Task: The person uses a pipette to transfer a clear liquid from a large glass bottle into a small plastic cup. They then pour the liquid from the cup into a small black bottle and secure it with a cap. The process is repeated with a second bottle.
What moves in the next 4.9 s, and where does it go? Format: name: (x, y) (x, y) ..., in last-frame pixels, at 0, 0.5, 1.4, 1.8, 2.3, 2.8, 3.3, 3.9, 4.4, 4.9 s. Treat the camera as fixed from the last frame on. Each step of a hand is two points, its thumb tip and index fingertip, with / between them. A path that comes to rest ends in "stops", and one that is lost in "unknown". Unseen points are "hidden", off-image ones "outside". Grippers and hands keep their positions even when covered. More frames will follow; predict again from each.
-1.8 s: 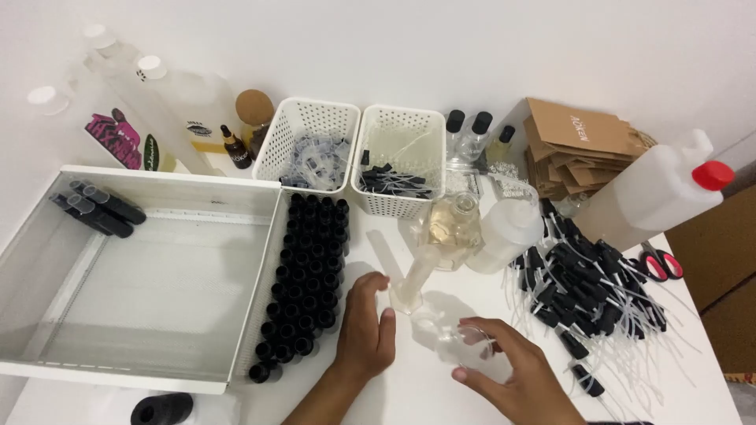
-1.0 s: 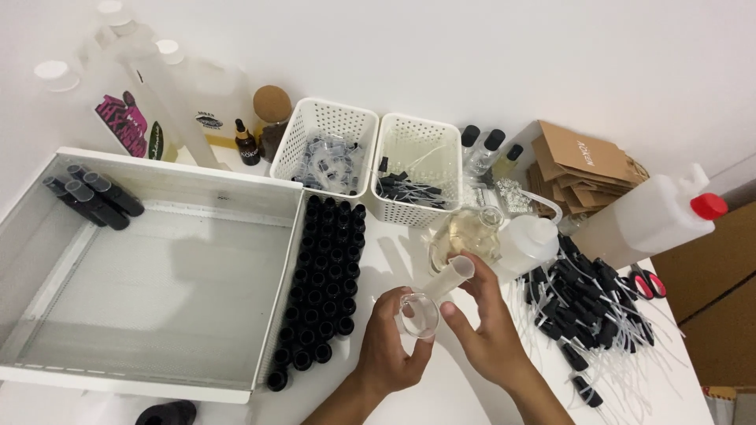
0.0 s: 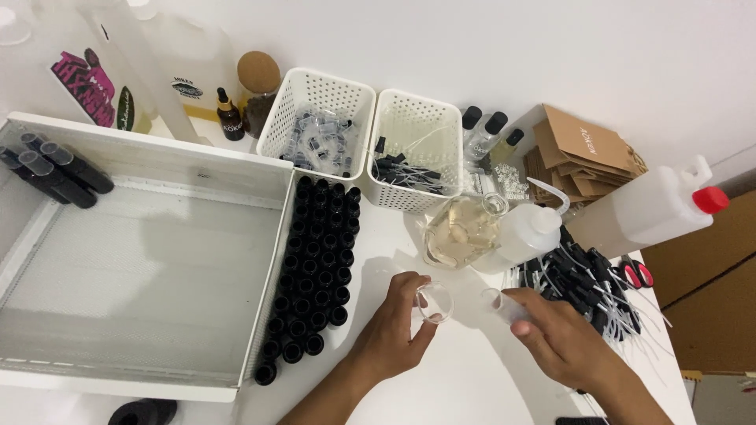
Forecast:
plastic graduated cylinder: (512, 311) (493, 304) (494, 300) (494, 299) (498, 299) (503, 297) (505, 296) stops
right hand: (518, 323)/(499, 300) (508, 320)/(501, 297) (504, 316)/(499, 293) (505, 314)/(500, 294) (508, 314)/(502, 293) (512, 312)/(504, 291) (514, 311)/(509, 291) stops

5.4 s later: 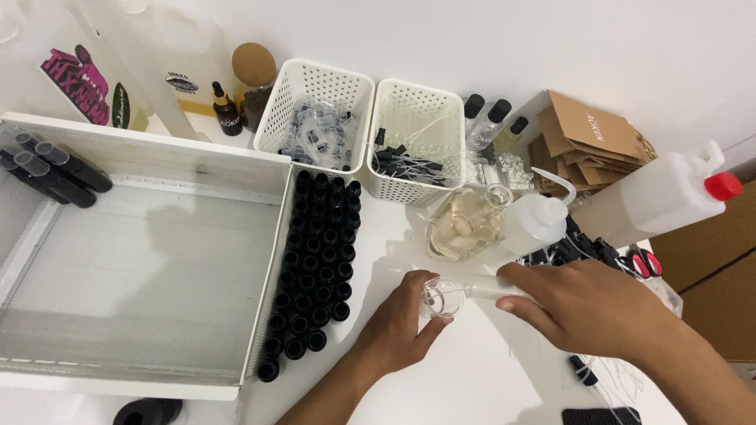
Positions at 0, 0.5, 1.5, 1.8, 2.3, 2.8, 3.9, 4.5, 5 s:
small clear glass beaker: (442, 297) (442, 300) (419, 301) (420, 298) (475, 348) (487, 346) (452, 355) (452, 357) (473, 362)
plastic graduated cylinder: (502, 289) (479, 299) (440, 260) stops
left hand: (445, 318)/(436, 279) (443, 316)/(438, 281) (432, 319)/(416, 275) (433, 316)/(413, 268) (472, 368)/(476, 310) (456, 327)/(434, 346) (293, 135)/(297, 132) (352, 200)/(354, 202) (360, 211)/(365, 219)
right hand: (504, 306)/(509, 288) (479, 316)/(500, 301) (446, 269)/(446, 239) (460, 274)/(467, 226) (459, 366)/(475, 321) (476, 366)/(492, 326) (466, 357)/(456, 337) (465, 365)/(456, 339) (474, 352)/(466, 354)

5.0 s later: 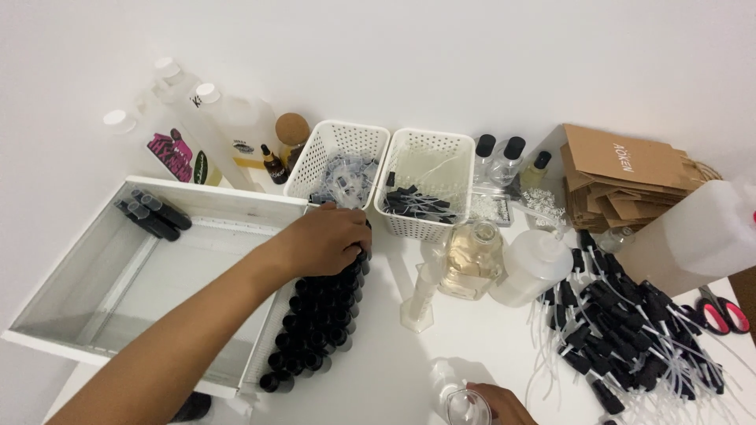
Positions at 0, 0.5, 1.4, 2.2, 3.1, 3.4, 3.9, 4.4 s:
small clear glass beaker: (463, 406) (467, 410) (471, 407) (467, 401) (507, 368) (483, 359) (474, 359) (466, 357)
small black bottle: (273, 382) (271, 387) (267, 396) (393, 415) (418, 351) (428, 356) stops
left hand: (355, 246)/(363, 253) (269, 397)/(260, 391) (255, 397)/(257, 391) (401, 411)/(406, 393) (418, 366)/(424, 336) stops
right hand: (462, 394)/(461, 397) outside/(476, 385) outside/(476, 383) (455, 419)/(469, 386) (504, 395)/(518, 346) (488, 379)/(486, 328) (489, 374)/(476, 331) (486, 369)/(465, 328)

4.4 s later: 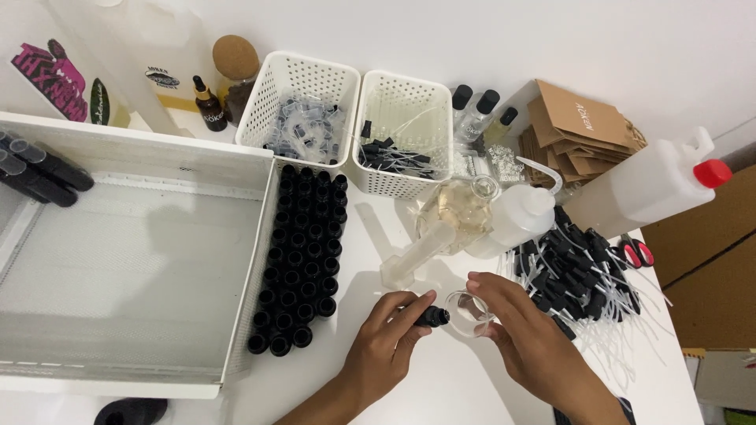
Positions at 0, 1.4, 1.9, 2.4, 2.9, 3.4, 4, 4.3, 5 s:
right hand: (488, 322)/(469, 286) (487, 322)/(463, 285) (489, 321)/(462, 284) (485, 322)/(460, 286) (489, 321)/(458, 286) stops

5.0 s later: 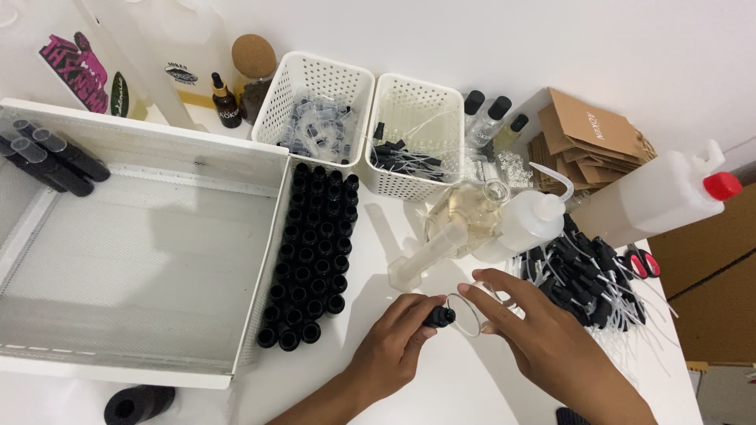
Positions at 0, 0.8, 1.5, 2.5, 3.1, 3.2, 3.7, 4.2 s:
small clear glass beaker: (475, 312) (475, 310) (477, 308) (494, 314) (493, 302) stops
black spray cap with dip tube: hidden hidden hidden (589, 369) (584, 370) (583, 370) (580, 370) (684, 400)
right hand: (494, 324)/(465, 289) (496, 323)/(463, 288) (525, 316)/(455, 290) (488, 337)/(494, 296) (519, 332)/(526, 304) (562, 342)/(563, 324) (574, 384)/(583, 365) (656, 410)/(681, 381)

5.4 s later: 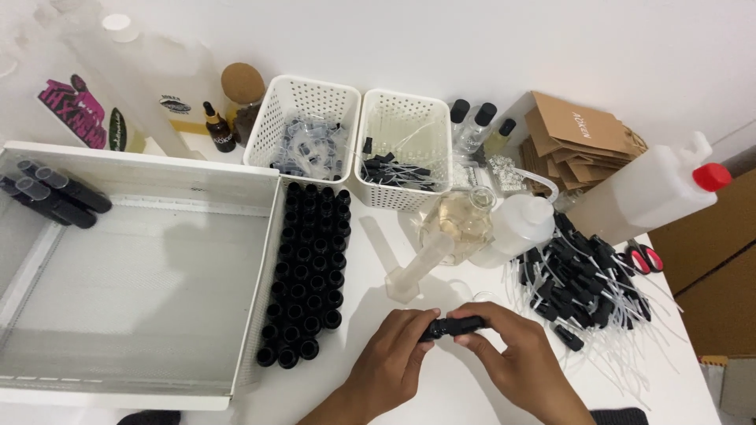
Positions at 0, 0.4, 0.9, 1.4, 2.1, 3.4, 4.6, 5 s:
small black bottle: (430, 331) (427, 335) (414, 330) (405, 333) (403, 335) (401, 344) (483, 303) (498, 278)
black spray cap with dip tube: (465, 325) (455, 327) (431, 322) (430, 326) (428, 334) (411, 347) (503, 270) (514, 253)
left hand: (426, 341)/(437, 312) (426, 344)/(432, 315) (422, 339)/(423, 304) (413, 334)/(417, 314) (410, 343)/(415, 309) (401, 350)/(394, 319) (323, 249)/(315, 229) (262, 133)/(269, 144)
right hand: (458, 338)/(454, 316) (446, 342)/(442, 321) (419, 302)/(465, 326) (423, 335)/(424, 315) (421, 338)/(414, 318) (405, 360)/(368, 332) (479, 272)/(448, 282) (480, 275)/(466, 264)

